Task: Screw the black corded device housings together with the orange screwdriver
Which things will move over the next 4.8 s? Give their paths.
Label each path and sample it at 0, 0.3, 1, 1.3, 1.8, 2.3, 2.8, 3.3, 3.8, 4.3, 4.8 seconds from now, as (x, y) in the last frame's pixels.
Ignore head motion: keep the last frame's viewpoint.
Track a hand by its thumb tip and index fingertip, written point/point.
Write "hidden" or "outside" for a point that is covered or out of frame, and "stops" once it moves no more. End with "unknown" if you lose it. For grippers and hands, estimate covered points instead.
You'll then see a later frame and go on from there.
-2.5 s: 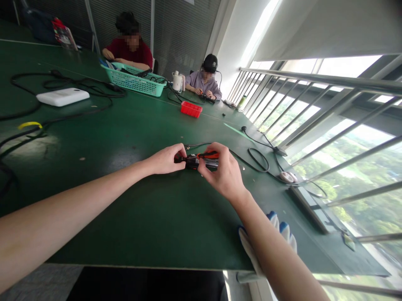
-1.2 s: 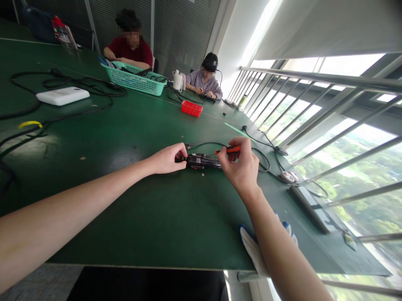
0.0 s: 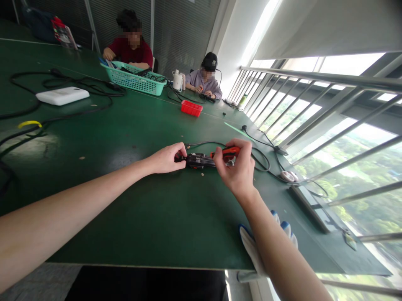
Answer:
orange and black screwdriver: (227, 152) (212, 155) (225, 151) (234, 148) (224, 149) (223, 155) (223, 153) (210, 156) (211, 157) (233, 150) (230, 149)
right hand: (216, 153)/(225, 146) (204, 157)/(212, 151) (215, 153)/(221, 146) (228, 148)/(234, 143) (217, 151)/(223, 141) (216, 153)/(220, 151) (213, 154)/(223, 147) (202, 157)/(209, 152) (204, 157)/(207, 154) (227, 149)/(231, 146) (223, 148)/(225, 139)

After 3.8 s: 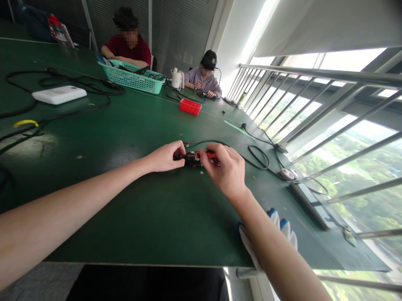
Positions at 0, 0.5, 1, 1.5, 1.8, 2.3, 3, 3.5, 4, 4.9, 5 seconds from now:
orange and black screwdriver: (210, 155) (232, 148) (229, 146) (225, 151) (223, 149) (211, 153) (218, 152) (229, 148) (234, 148) (225, 150) (222, 151)
right hand: (203, 155)/(205, 152) (225, 147)/(229, 144) (222, 145)/(223, 137) (219, 150)/(223, 146) (216, 154)/(221, 140) (202, 157)/(208, 149) (211, 154)/(217, 146) (223, 146)/(227, 143) (225, 145)/(232, 142) (215, 152)/(221, 141) (216, 153)/(221, 141)

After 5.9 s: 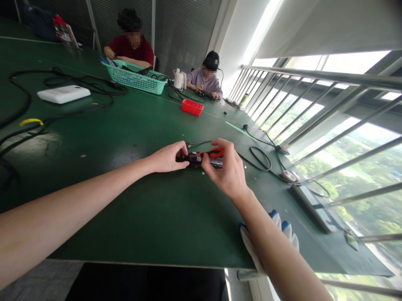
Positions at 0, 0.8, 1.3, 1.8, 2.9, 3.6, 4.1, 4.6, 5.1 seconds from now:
orange and black screwdriver: (214, 154) (229, 147) (225, 149) (226, 152) (208, 155) (238, 148) (230, 149) (216, 155) (211, 155)
right hand: (205, 158)/(210, 147) (222, 151)/(229, 138) (217, 152)/(222, 146) (218, 151)/(222, 146) (200, 158)/(206, 150) (233, 146)/(239, 139) (221, 148)/(228, 138) (208, 154)/(215, 149) (204, 157)/(206, 150)

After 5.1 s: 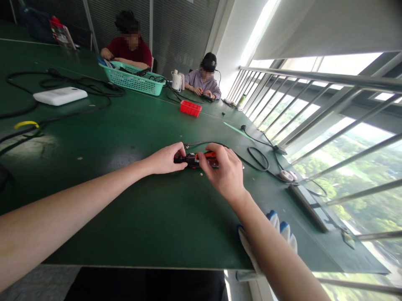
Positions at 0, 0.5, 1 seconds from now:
orange and black screwdriver: (209, 156) (232, 152) (224, 153)
right hand: (202, 158)/(205, 151) (225, 150)/(229, 148) (217, 152)/(221, 151)

